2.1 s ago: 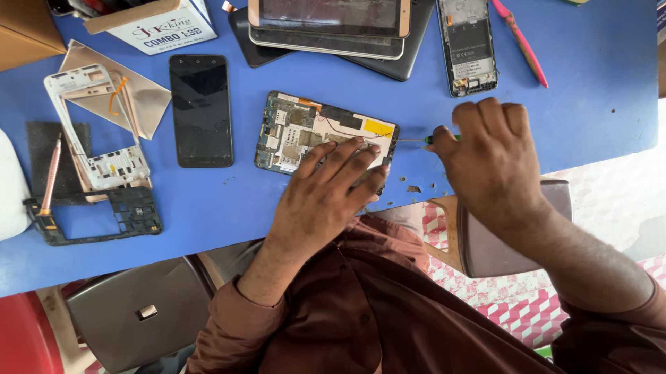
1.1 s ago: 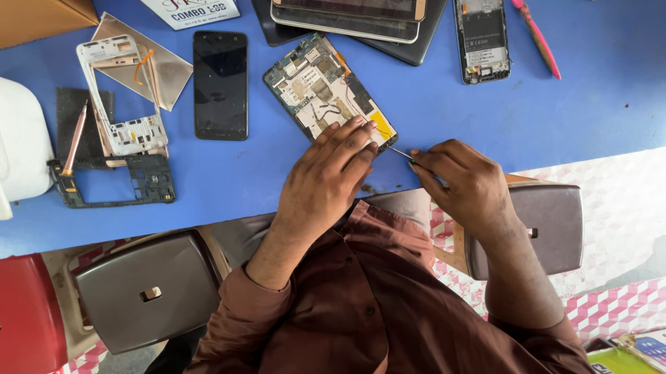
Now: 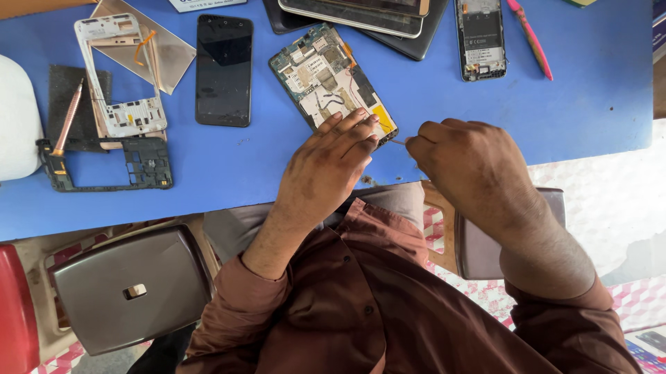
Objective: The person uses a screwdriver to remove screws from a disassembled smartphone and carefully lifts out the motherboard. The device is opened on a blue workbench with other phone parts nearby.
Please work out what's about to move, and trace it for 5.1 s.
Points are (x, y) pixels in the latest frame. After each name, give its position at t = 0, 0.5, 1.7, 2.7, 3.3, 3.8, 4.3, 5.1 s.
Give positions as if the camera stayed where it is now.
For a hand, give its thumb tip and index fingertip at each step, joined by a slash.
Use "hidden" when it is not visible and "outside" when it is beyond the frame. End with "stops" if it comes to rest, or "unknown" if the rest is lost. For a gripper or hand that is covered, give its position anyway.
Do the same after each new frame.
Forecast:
opened smartphone chassis with yellow tape: (333, 90) (332, 91) (326, 104) (335, 98) (335, 98) (335, 98) (332, 95) (330, 93)
green and black screwdriver: (427, 151) (432, 137) (412, 162) (444, 125) (438, 127) (436, 135) (383, 162) (399, 138)
phone motherboard: (310, 63) (308, 63) (303, 76) (313, 65) (313, 65) (313, 65) (310, 63) (309, 60)
left hand: (367, 161)/(371, 141) (367, 161)/(369, 142) (362, 164)/(356, 135) (325, 126)/(314, 119) (329, 123)/(317, 113) (309, 137)/(307, 121) (342, 181)/(327, 149) (322, 153)/(320, 148)
right hand: (418, 160)/(418, 152) (416, 147)/(418, 133) (393, 164)/(400, 148) (433, 131)/(443, 116) (426, 129)/(432, 115) (420, 136)/(430, 118) (372, 166)/(368, 146) (383, 142)/(387, 124)

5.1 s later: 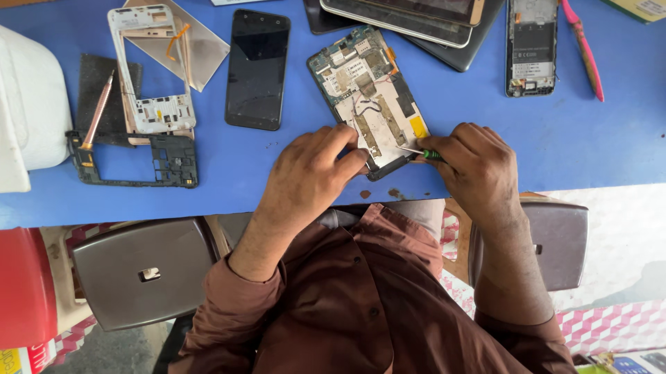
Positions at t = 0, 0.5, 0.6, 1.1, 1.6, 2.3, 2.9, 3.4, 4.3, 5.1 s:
opened smartphone chassis with yellow tape: (368, 102) (368, 107) (370, 106) (370, 109) (363, 110) (360, 109) (369, 120) (374, 121) stops
green and black screwdriver: (436, 157) (408, 180) (420, 180) (485, 171) (497, 170) (505, 108) (512, 103) (503, 109) (485, 116) (482, 116)
phone motherboard: (351, 65) (350, 71) (351, 70) (349, 73) (335, 78) (322, 87) (331, 107) (337, 107) (337, 101) (328, 105)
left hand: (354, 164)/(354, 159) (359, 174)/(354, 163) (363, 177)/(360, 160) (363, 178)/(363, 154) (368, 181)/(363, 158) (382, 174)/(368, 157) (392, 186)/(379, 177) (346, 171)/(318, 97) (342, 135)/(300, 71) (320, 119)/(286, 76)
right hand: (419, 158)/(425, 141) (394, 182)/(395, 168) (394, 177)/(395, 164) (453, 159)/(468, 135) (515, 159)/(497, 134) (479, 123)/(529, 83) (491, 106)/(569, 74) (483, 109)/(561, 75) (469, 119)/(537, 78) (467, 116)/(535, 76)

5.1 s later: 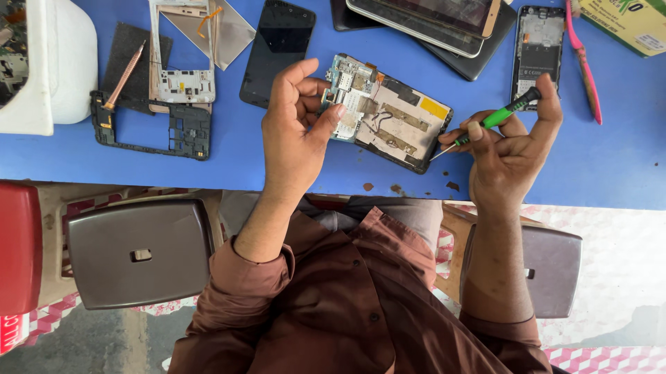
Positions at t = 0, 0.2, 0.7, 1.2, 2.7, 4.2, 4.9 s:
green and black screwdriver: (491, 122) (493, 125) (454, 151) (451, 136) (461, 130) (433, 152) (423, 178)
phone motherboard: (349, 98) (343, 102) (329, 107) (338, 105) stops
left hand: (342, 107)/(316, 63) (337, 111)/(319, 74) (325, 111)/(304, 83) (343, 119)/(312, 83) (364, 149)/(353, 145) (369, 150)/(365, 141) (371, 151)/(366, 143)
right hand: (477, 120)/(542, 88) (476, 123)/(544, 98) (440, 153)/(501, 128) (436, 140)/(493, 104) (449, 133)/(501, 96) (419, 150)/(469, 143) (407, 179)/(447, 182)

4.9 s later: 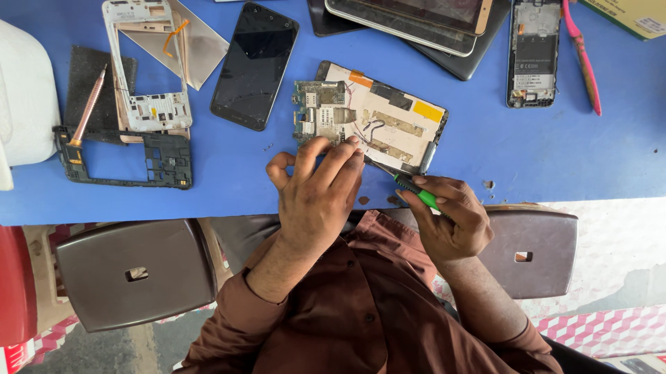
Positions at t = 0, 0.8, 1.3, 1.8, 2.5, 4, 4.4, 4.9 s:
right hand: (401, 192)/(444, 198) (417, 184)/(449, 195) (408, 185)/(444, 193) (404, 192)/(443, 200) (406, 187)/(441, 196) (415, 180)/(446, 185) stops

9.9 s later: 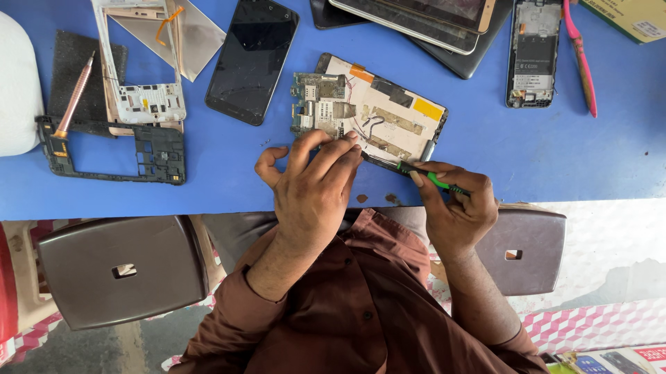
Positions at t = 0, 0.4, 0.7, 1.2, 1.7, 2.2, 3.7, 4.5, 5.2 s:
left hand: (356, 156)/(353, 154) (356, 156)/(352, 156) (357, 158)/(353, 156) (354, 159)/(351, 157) (356, 158)/(352, 157) (358, 161)/(356, 158) (375, 159)/(368, 153) (337, 158)/(333, 155) (293, 155)/(272, 158)

